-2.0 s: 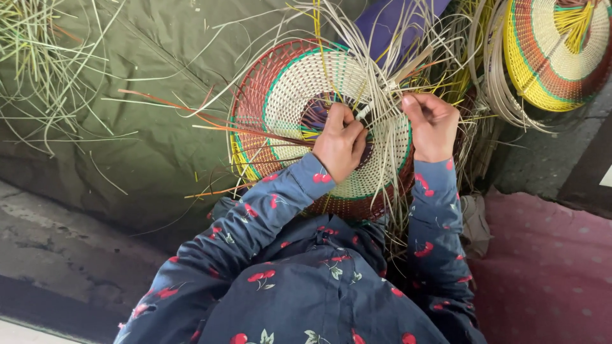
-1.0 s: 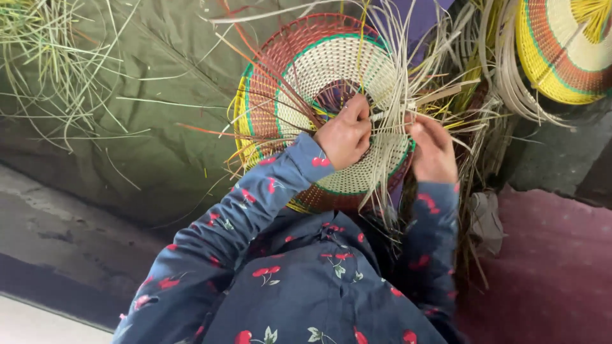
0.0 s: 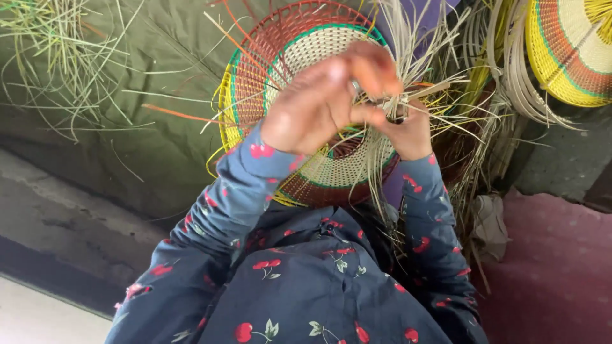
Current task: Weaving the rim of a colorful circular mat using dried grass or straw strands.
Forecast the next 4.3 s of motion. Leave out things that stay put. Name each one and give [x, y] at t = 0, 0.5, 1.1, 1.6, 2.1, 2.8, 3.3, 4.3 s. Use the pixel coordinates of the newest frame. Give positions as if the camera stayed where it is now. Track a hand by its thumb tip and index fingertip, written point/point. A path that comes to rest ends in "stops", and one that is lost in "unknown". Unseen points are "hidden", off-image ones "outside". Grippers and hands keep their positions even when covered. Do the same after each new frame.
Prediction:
colorful circular woven mat: [320, 103] [321, 100] [306, 106] [305, 107] [312, 106] [320, 98] [324, 101] [319, 103]
bunch of pale straw strands: [400, 91] [392, 97] [375, 92] [373, 89] [378, 93] [391, 100] [399, 96] [386, 104]
left hand: [341, 70]/[370, 94] [358, 123]/[355, 121] [357, 124]/[344, 132] [361, 124]/[349, 126] [345, 127]/[338, 130] [294, 145]/[269, 134] [360, 145]/[350, 122] [349, 122]/[337, 126]
right hand: [373, 119]/[378, 105] [373, 124]/[372, 103] [376, 113]/[375, 111] [384, 94]/[382, 79] [383, 105]/[390, 96] [397, 108]/[401, 111] [405, 104]/[408, 94] [402, 125]/[399, 111]

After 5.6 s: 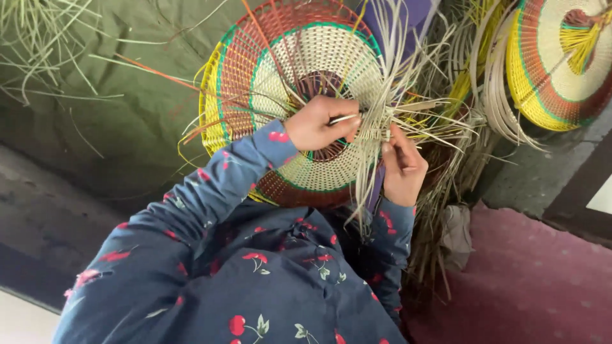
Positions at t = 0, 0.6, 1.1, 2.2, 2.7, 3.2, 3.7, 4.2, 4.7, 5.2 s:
bunch of pale straw strands: [381, 113] [379, 112] [376, 113] [384, 117] [382, 115] [394, 101] [391, 93] [379, 120] [381, 117] [383, 113]
left hand: [351, 123]/[368, 112] [349, 136]/[337, 128] [342, 126]/[330, 126] [357, 129]/[341, 127] [355, 126]/[344, 125] [356, 134]/[347, 126] [357, 125]/[347, 126] [357, 130]/[346, 122] stops
right hand: [383, 146]/[393, 127] [386, 147]/[394, 125] [379, 145]/[387, 124] [378, 155]/[394, 136] [391, 124]/[391, 116] [376, 115]/[379, 119] [360, 100]/[360, 101] [336, 162]/[331, 159] [355, 141]/[357, 141] [377, 127]/[373, 130]

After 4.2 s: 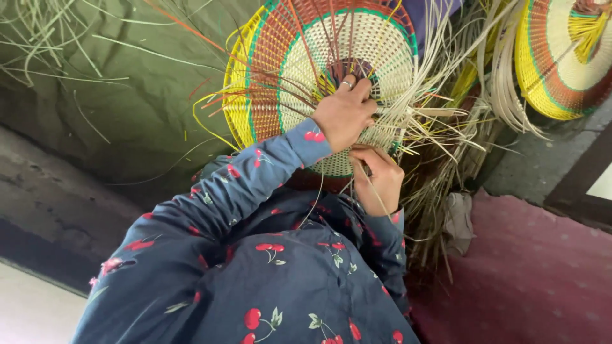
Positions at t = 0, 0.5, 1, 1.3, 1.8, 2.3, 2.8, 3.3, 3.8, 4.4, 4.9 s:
bunch of pale straw strands: [400, 113] [401, 109] [402, 105] [413, 93] [421, 87] [424, 82] [433, 81] [399, 111] [405, 110] [421, 98] [431, 84]
right hand: [353, 154]/[348, 152] [373, 133]/[375, 133] [395, 119]/[391, 122] [472, 82]/[467, 78] [406, 108]/[400, 102] [399, 104]/[401, 101] [409, 87]/[403, 83] [353, 160]/[354, 159] [371, 142]/[373, 142] [412, 117]/[409, 107] [407, 104]/[409, 98]

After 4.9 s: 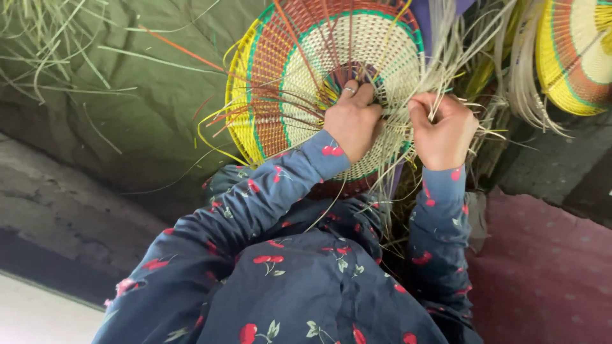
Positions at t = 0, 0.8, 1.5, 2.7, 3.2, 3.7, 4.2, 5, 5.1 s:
bunch of pale straw strands: [436, 84] [405, 121] [408, 109] [437, 78] [443, 73] [465, 138] [427, 116] [444, 115] [451, 105]
left hand: [384, 124]/[374, 118] [389, 125]/[366, 120] [385, 125]/[367, 117] [387, 125]/[368, 119] [389, 123]/[369, 120] [395, 132]/[368, 121] [389, 126]/[369, 122] [388, 131]/[371, 121] [390, 136]/[371, 122]
right hand: [412, 106]/[413, 100] [360, 183]/[360, 176] [374, 143]/[385, 141] [419, 110]/[415, 100] [415, 98]/[423, 97] [401, 190]/[398, 179] [395, 148]/[391, 147] [412, 131]/[406, 131] [413, 122]/[407, 121]

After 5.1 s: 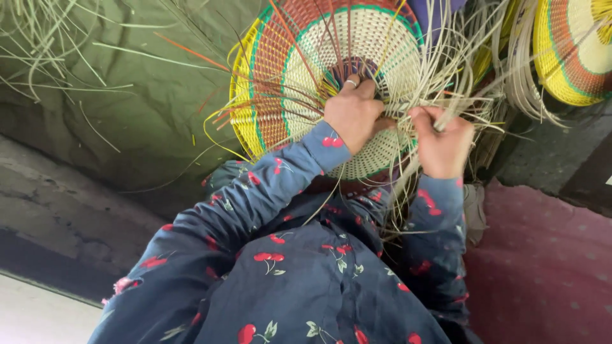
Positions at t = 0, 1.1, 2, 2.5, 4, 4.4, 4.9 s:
bunch of pale straw strands: [455, 97] [453, 67] [417, 106] [474, 143] [453, 120] [416, 111] [475, 99]
left hand: [393, 129]/[374, 115] [395, 118]/[376, 114] [391, 115]/[375, 110] [394, 118]/[367, 111] [399, 119]/[360, 117] [395, 117]/[360, 115] [396, 119]/[364, 111]
right hand: [416, 114]/[410, 113] [419, 94]/[419, 94] [385, 143]/[395, 145] [499, 87]/[509, 52] [415, 146]/[423, 141] [383, 144]/[390, 145] [435, 116]/[432, 108]

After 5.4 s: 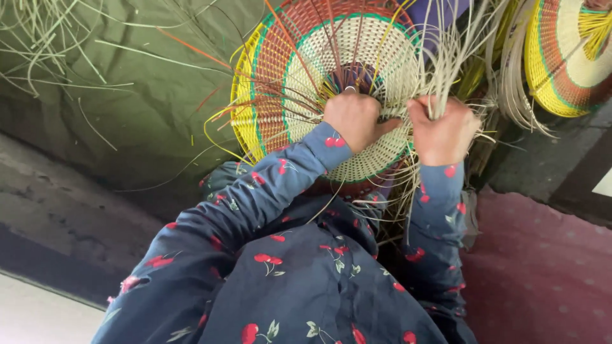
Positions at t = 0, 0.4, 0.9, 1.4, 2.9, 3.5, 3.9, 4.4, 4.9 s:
bunch of pale straw strands: [440, 84] [455, 110] [478, 136] [434, 115] [442, 85] [477, 159] [437, 125] [442, 115] [491, 109]
right hand: [412, 105]/[420, 103] [422, 132]/[420, 129] [451, 155]/[453, 151] [399, 143]/[415, 146] [412, 108]/[417, 100] [454, 181]/[443, 173] [408, 149]/[412, 142] [419, 140]/[416, 137] [490, 106]/[487, 100]

